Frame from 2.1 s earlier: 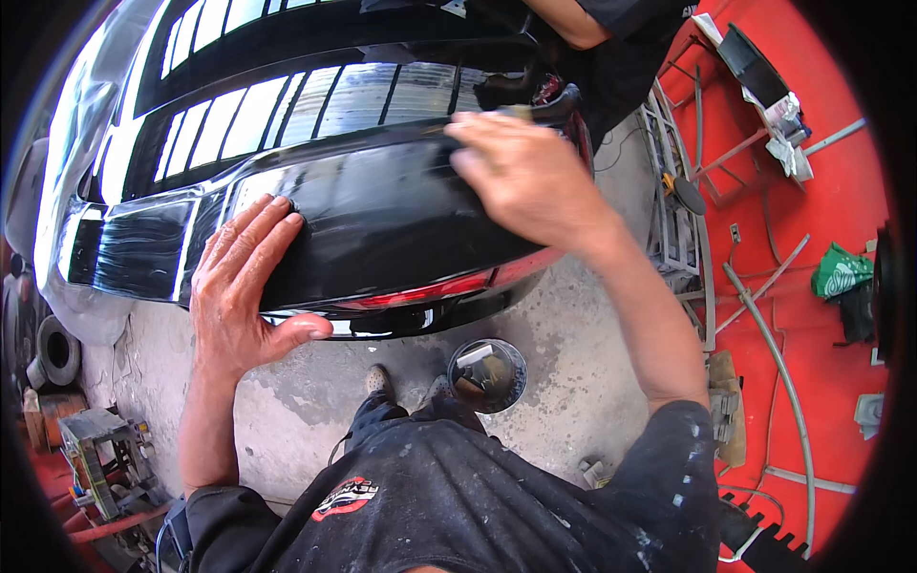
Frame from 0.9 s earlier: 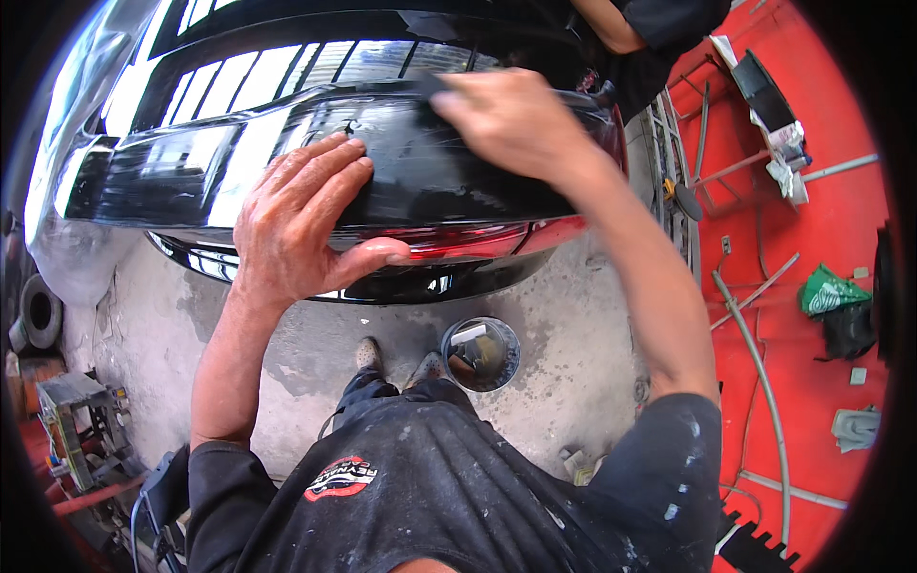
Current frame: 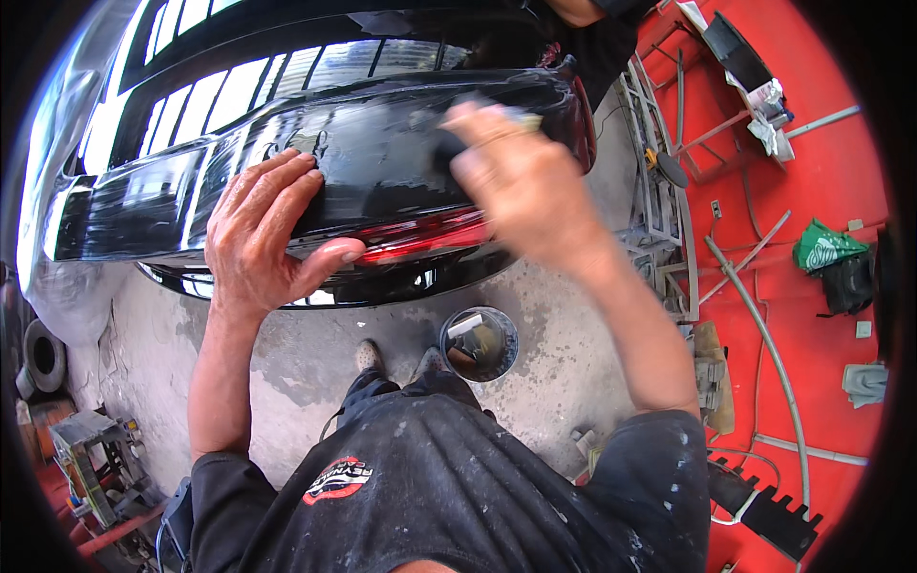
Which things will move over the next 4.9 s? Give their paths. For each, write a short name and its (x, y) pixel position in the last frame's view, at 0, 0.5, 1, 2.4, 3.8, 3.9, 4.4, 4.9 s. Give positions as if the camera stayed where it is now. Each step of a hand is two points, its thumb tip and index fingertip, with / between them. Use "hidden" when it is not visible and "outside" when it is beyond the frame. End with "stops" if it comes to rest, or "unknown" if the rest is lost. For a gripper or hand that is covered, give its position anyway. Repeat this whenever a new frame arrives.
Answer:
gray folded sandpaper with yellow backing: (487, 123) (566, 103) (602, 83) (385, 209) (313, 169) (272, 169) (300, 135) (608, 139)
left hand: (363, 246)/(313, 178) (367, 248)/(322, 175) (365, 242)/(315, 172) (242, 258)/(226, 222) (230, 247)/(236, 218) (217, 252)/(222, 222) (247, 255)/(236, 221) (411, 149)/(331, 86)
right hand: (461, 161)/(462, 128) (563, 117)/(566, 97) (600, 87)/(595, 109) (396, 243)/(362, 193) (325, 207)/(312, 170) (277, 216)/(270, 177) (302, 170)/(296, 136) (618, 138)/(587, 114)

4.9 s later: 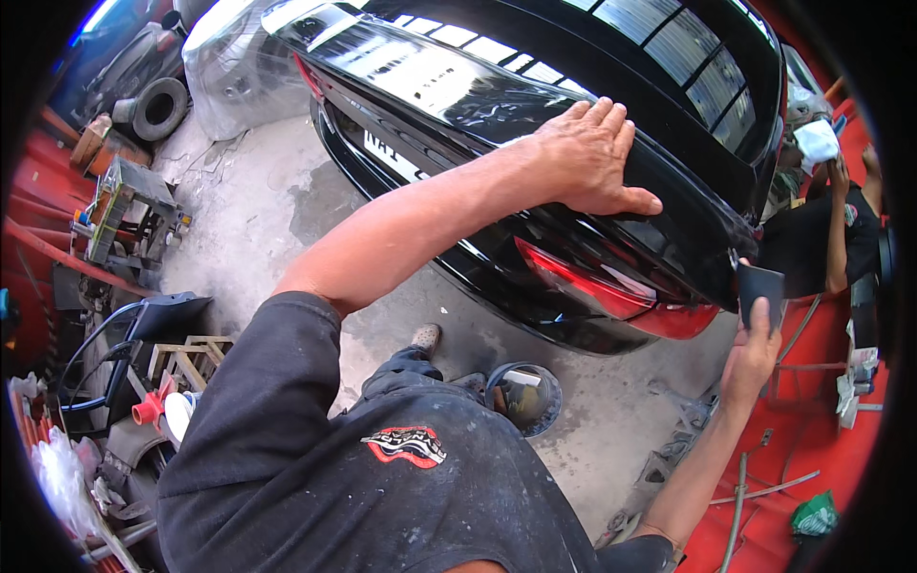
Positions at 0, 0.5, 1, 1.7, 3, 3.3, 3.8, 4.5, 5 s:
gray folded sandpaper with yellow backing: (759, 295) (781, 286) (594, 109) (501, 127) (558, 93) (641, 148) (544, 127) (472, 106) (445, 133)
left hand: (652, 208)/(619, 121) (710, 304)/(697, 224) (575, 92)/(580, 87) (497, 138)/(516, 127) (553, 95)/(566, 99) (632, 157)/(641, 157) (540, 129)/(552, 117) (465, 106)/(472, 92) (447, 132)/(451, 113)
right hand: (767, 297)/(756, 270) (803, 318)/(800, 274) (687, 165)/(670, 128) (662, 192)/(665, 154) (654, 183)/(667, 145) (660, 185)/(673, 143) (657, 185)/(670, 142) (655, 184)/(665, 144) (657, 188)/(667, 151)

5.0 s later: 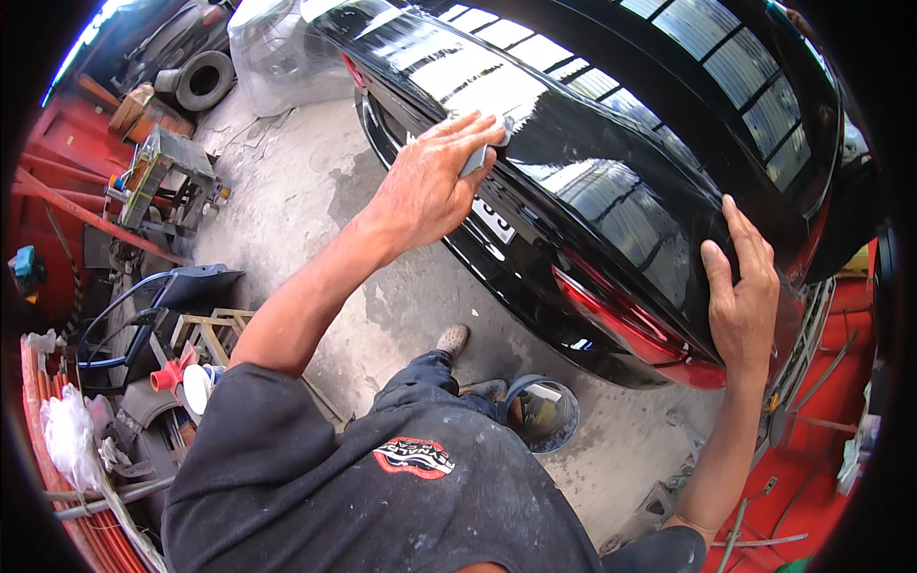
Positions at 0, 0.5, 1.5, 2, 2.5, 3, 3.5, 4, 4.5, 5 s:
gray folded sandpaper with yellow backing: (484, 148) (448, 107) (488, 81) (476, 44) (449, 33) (403, 16) (389, 6) (421, 17) (446, 29) (368, 16)
left hand: (486, 147)/(493, 124) (453, 111)/(460, 92) (495, 83)/(506, 72) (469, 49)/(487, 43) (448, 33)/(462, 30) (403, 15)/(400, 16) (383, 14)/(384, 10) (416, 22)/(418, 24) (444, 29)/(447, 27) (375, 17)/(377, 10)
right hand: (711, 243)/(728, 200) (717, 249)/(728, 209) (713, 250)/(721, 216) (713, 248)/(722, 216) (710, 245)/(718, 209) (708, 244)/(714, 207) (711, 249)/(718, 216) (715, 254)/(722, 221) (718, 264)/(726, 231) (719, 255)/(726, 223)

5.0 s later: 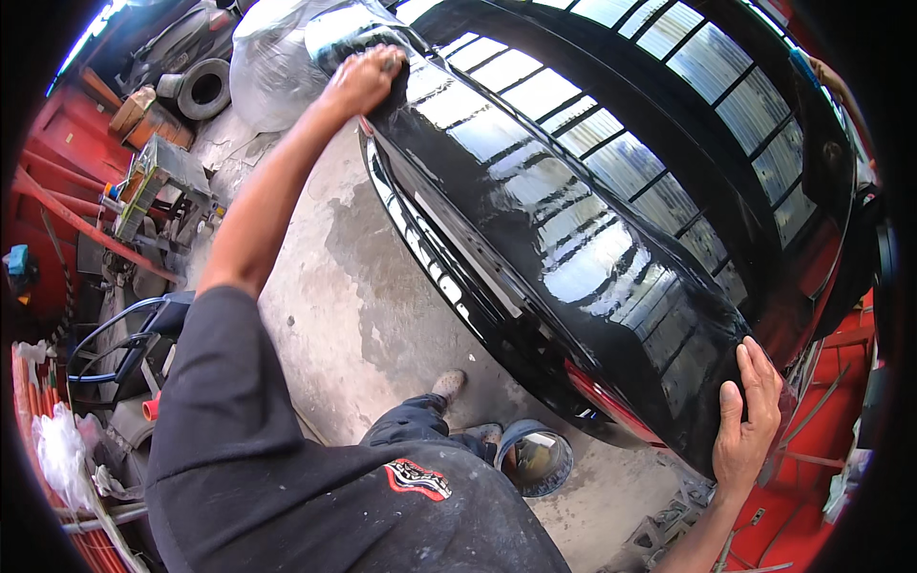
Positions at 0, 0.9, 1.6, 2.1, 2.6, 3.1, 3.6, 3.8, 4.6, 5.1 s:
gray folded sandpaper with yellow backing: (391, 60) (333, 54) (348, 50) (389, 40) (382, 36) (416, 73) (410, 145) (377, 118) (589, 238) (589, 199)
left hand: (399, 63)/(401, 53) (339, 54)/(330, 59) (351, 57)/(348, 54) (385, 44)/(387, 38) (380, 46)/(382, 40) (417, 85)/(420, 69) (407, 149)/(423, 123) (380, 117)/(392, 101) (569, 246)/(604, 233) (563, 193)/(592, 189)

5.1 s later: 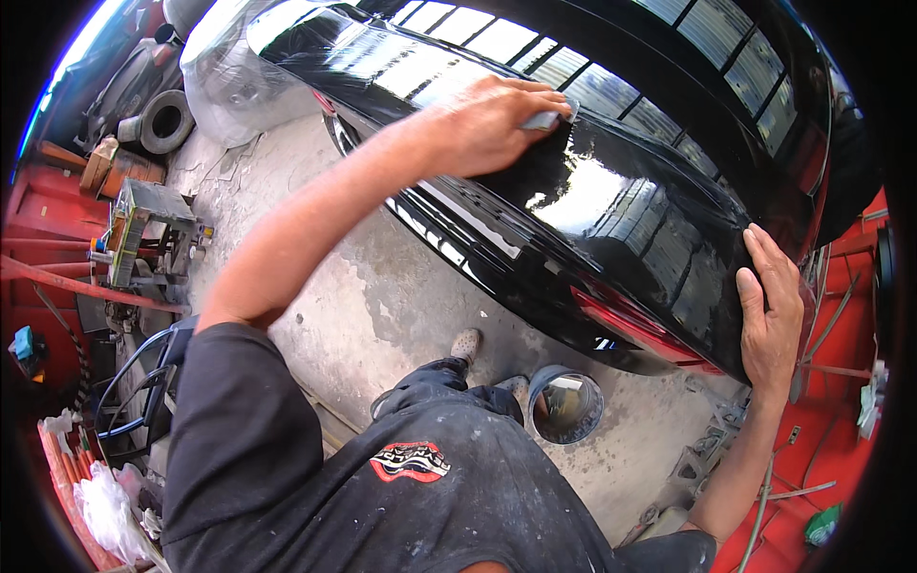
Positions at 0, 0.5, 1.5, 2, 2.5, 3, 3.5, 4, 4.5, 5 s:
gray folded sandpaper with yellow backing: (550, 115) (577, 112) (775, 252) (801, 268) (813, 261) (810, 268) (805, 288) (801, 296) (769, 407) (793, 345)
left hand: (522, 114)/(552, 105) (584, 116)/(596, 113) (773, 258)/(776, 256) (801, 280)/(797, 270) (815, 273)/(802, 255) (807, 282)/(797, 265) (802, 295)/(796, 286) (796, 301)/(795, 292) (761, 379)/(779, 379) (750, 346)/(768, 259)

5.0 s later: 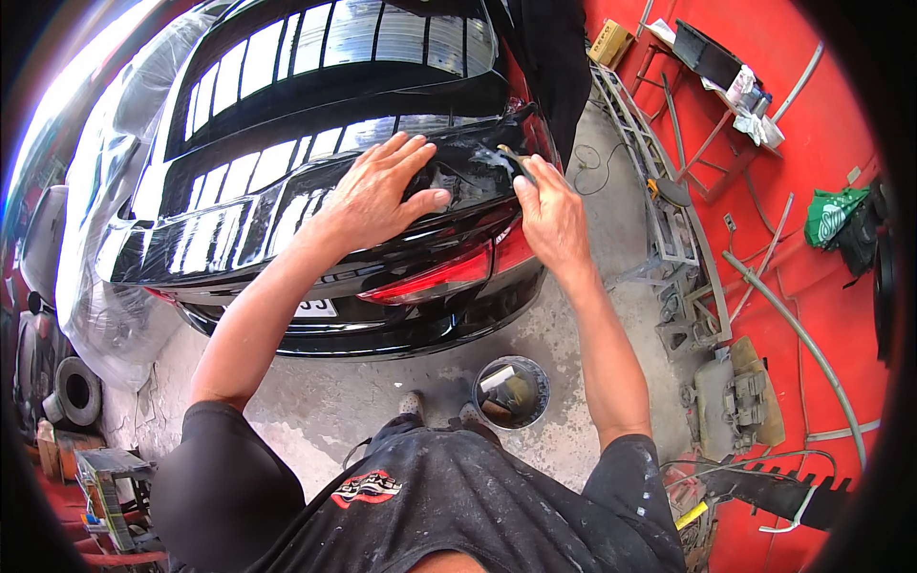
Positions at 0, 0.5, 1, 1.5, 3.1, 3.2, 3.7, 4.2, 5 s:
gray folded sandpaper with yellow backing: (516, 162) (541, 115) (542, 104) (539, 104) (517, 135) (434, 166) (418, 194) (397, 213) (384, 223)
left hand: (448, 202)/(424, 148) (453, 233)/(431, 161) (453, 238)/(431, 160) (453, 240)/(430, 163) (388, 207)/(357, 158) (336, 221)/(312, 177) (331, 265)/(310, 200) (339, 263)/(334, 220) (251, 279)/(246, 254)
right hand: (520, 179)/(529, 163) (540, 121)/(543, 137) (545, 109)/(546, 121) (543, 114)/(545, 128) (509, 148)/(512, 142) (426, 201)/(423, 173) (395, 221)/(406, 194) (382, 243)/(393, 221) (395, 254)/(370, 223)

